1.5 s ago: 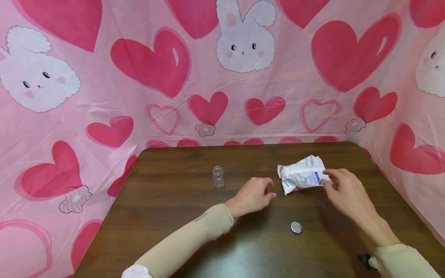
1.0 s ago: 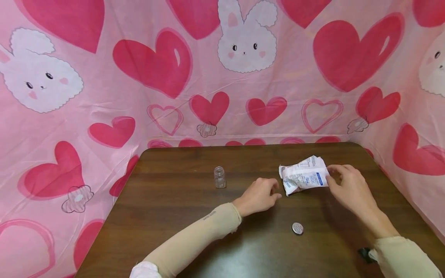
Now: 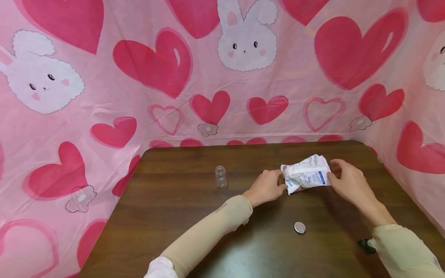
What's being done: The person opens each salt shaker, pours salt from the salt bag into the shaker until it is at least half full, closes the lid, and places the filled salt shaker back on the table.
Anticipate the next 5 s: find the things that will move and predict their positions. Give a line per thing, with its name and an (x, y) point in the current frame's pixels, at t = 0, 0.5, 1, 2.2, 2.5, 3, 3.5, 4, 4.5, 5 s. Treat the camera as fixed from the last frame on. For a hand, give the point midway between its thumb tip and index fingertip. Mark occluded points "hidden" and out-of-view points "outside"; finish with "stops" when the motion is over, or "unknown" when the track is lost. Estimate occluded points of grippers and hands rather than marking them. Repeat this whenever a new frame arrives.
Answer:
left hand: (287, 184) (291, 182) (292, 181) (294, 178) (293, 178) (292, 179) (292, 180) (291, 181) (289, 183) (287, 184)
right hand: (332, 169) (331, 169) (330, 169) (329, 170) (329, 170) (329, 169) (327, 168) (324, 167) (320, 166) (316, 165)

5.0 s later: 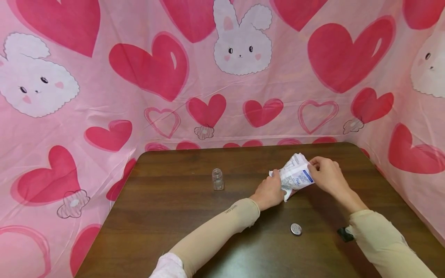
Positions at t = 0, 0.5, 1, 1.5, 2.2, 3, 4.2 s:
white salt bag with blue print: (294, 175) (291, 175) (289, 176) (286, 177) (282, 180) (276, 182) (270, 185)
left hand: (283, 186) (278, 186) (276, 186) (273, 187) (269, 190) (264, 192) (260, 189)
right hand: (311, 166) (307, 165) (305, 166) (301, 168) (294, 171) (288, 173) (280, 174)

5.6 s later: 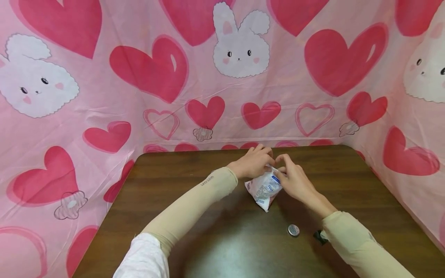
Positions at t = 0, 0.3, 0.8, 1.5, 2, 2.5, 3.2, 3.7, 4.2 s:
white salt bag with blue print: (264, 188) (264, 188) (265, 187) (266, 184) (266, 178) (265, 173) (266, 162) (265, 160) (258, 159)
left hand: (274, 170) (273, 170) (271, 171) (269, 168) (267, 161) (265, 157) (266, 144) (264, 142) (256, 142)
right hand: (277, 169) (276, 170) (273, 182) (270, 196) (276, 201) (277, 199) (265, 189) (257, 178) (253, 174)

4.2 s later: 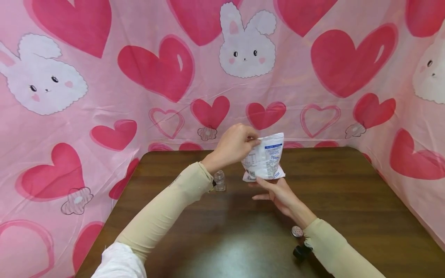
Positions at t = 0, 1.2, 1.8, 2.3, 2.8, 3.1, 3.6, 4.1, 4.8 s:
white salt bag with blue print: (264, 158) (252, 157) (250, 157) (248, 159) (247, 159) (246, 159) (245, 158) (243, 158) (241, 158)
left hand: (262, 141) (243, 144) (240, 143) (236, 145) (232, 150) (228, 154) (226, 155) (224, 157) (222, 160)
right hand: (258, 173) (254, 166) (253, 165) (251, 165) (251, 165) (250, 165) (250, 164) (248, 165) (247, 165)

